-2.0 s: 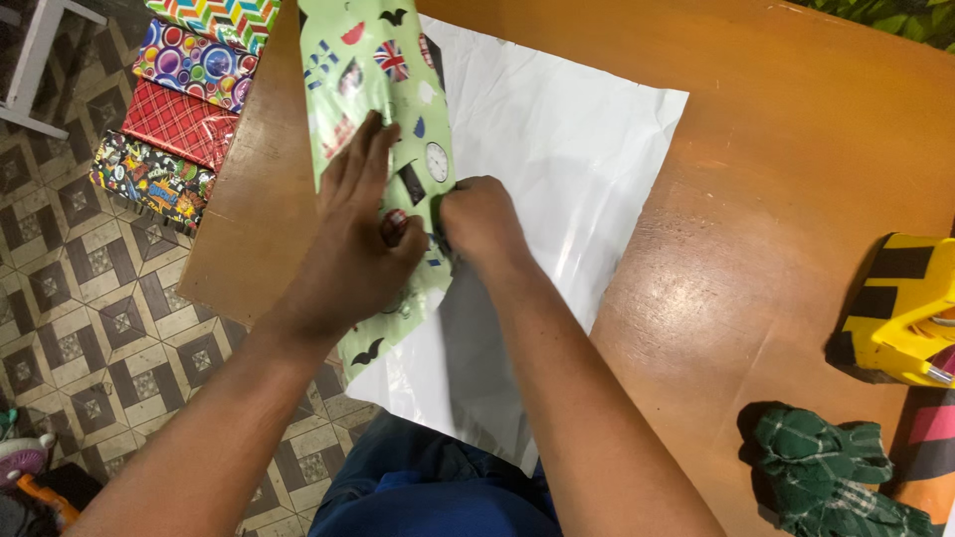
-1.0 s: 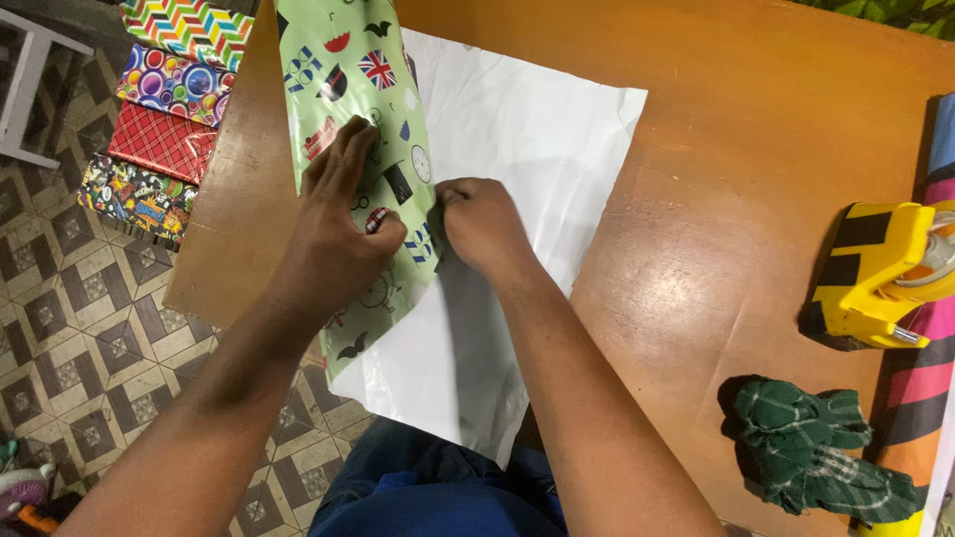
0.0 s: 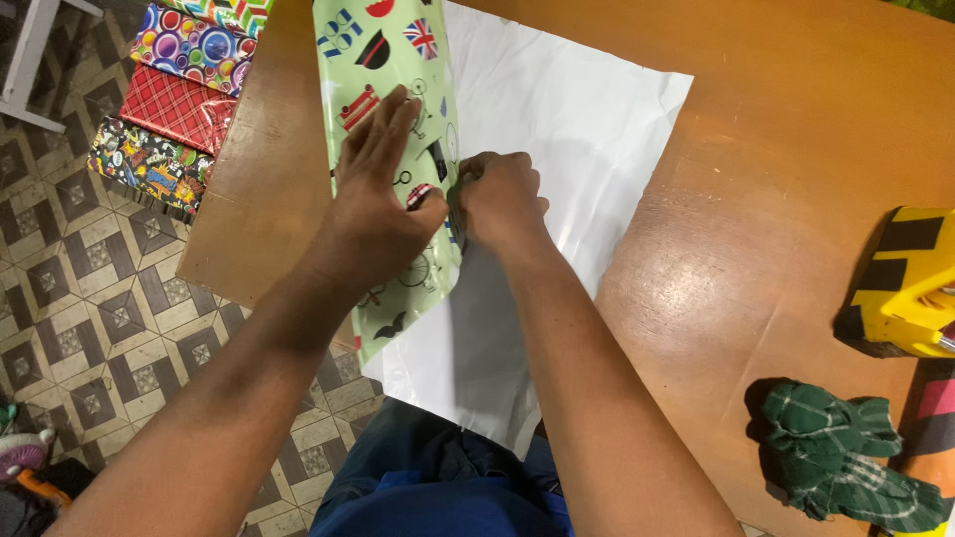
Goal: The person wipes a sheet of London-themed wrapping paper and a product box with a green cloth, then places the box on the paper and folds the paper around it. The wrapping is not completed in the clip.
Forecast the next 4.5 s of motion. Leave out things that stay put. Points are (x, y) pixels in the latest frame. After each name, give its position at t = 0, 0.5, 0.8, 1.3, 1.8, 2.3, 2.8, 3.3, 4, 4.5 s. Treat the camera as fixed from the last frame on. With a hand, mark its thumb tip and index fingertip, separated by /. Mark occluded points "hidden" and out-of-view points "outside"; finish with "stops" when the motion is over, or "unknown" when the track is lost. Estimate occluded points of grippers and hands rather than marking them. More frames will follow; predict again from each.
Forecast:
green London-themed wrapping paper sheet: (466, 194) (466, 192) (454, 191) (434, 197) (450, 194) (460, 197) (465, 201) (462, 202) (519, 219) (515, 222)
left hand: (432, 198)/(410, 100) (288, 123)/(308, 83) (318, 199)/(349, 183) (317, 191)/(362, 183) (354, 169)/(394, 166) (395, 173)/(407, 161) (469, 181)/(462, 166) (390, 199)/(430, 194) (540, 213)/(522, 192) (470, 223)/(481, 225)
right hand: (462, 189)/(467, 180) (413, 164)/(428, 198) (416, 158)/(417, 190) (411, 164)/(414, 190) (447, 159)/(434, 174) (488, 165)/(476, 180) (510, 174)/(519, 172) (491, 185)/(498, 199) (589, 184)/(572, 199) (543, 255)/(571, 238)

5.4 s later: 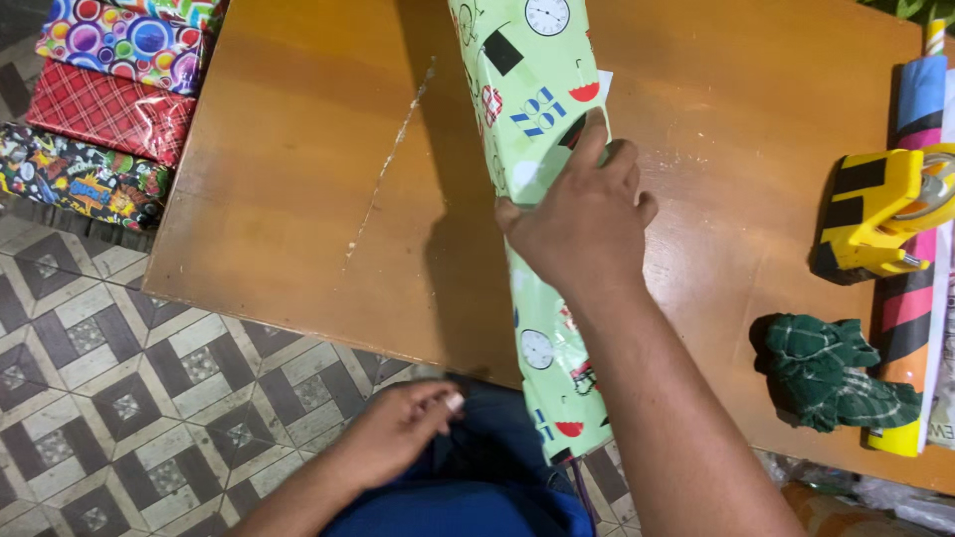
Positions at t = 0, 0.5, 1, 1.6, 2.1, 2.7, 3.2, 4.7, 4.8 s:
green London-themed wrapping paper sheet: (543, 186) (489, 197) (489, 227) (459, 199) (481, 194) (472, 227) (468, 232) (462, 204) (458, 200)
left hand: (454, 402)/(457, 403) (390, 347)/(383, 292) (476, 304)/(496, 225) (491, 293)/(497, 215) (485, 316)/(489, 271) (422, 313)/(418, 246) (418, 300)/(422, 213) (420, 159)/(398, 160) (420, 159)/(398, 161)
right hand: (503, 209)/(605, 113) (530, 290)/(550, 167) (519, 175)/(525, 144) (475, 137)/(479, 134) (445, 157)/(447, 137) (457, 240)/(453, 213) (491, 305)/(486, 268) (492, 214)/(519, 233) (492, 211)/(507, 226)

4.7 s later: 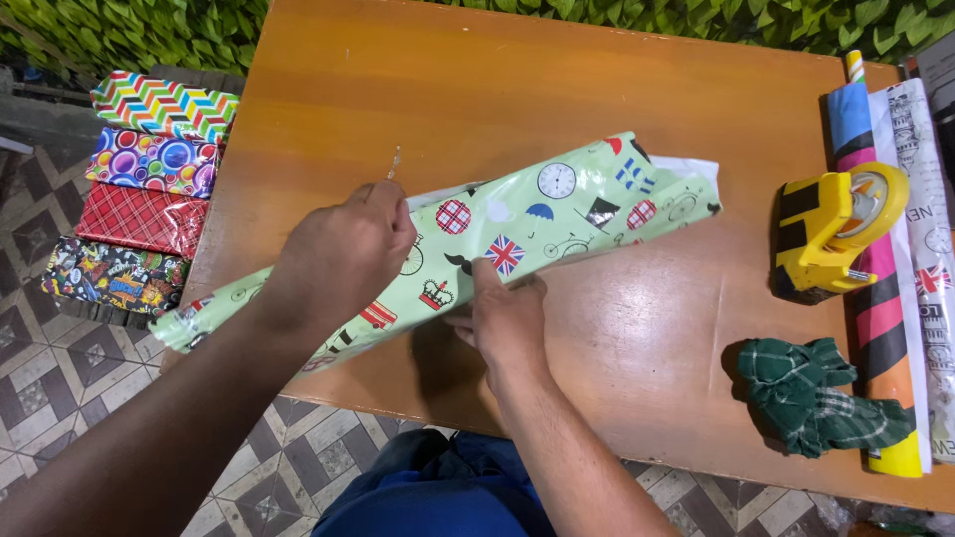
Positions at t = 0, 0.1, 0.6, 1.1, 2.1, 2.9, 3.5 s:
green London-themed wrapping paper sheet: (448, 254) (444, 251) (440, 247) (427, 259) (457, 202) (489, 211) (523, 202)
dark product box: hidden hidden hidden hidden hidden (571, 241) (582, 205)
left hand: (405, 221)/(386, 224) (404, 220)/(386, 224) (439, 257)/(426, 252) (372, 218)/(369, 214) (463, 375)/(495, 313) (406, 255)/(396, 228) (469, 158)/(482, 165)
right hand: (476, 259)/(506, 273) (475, 256)/(494, 269) (486, 256)/(482, 250) (452, 261)/(501, 243) (466, 241)/(532, 151) (608, 201)/(632, 162) (572, 275)/(633, 215)

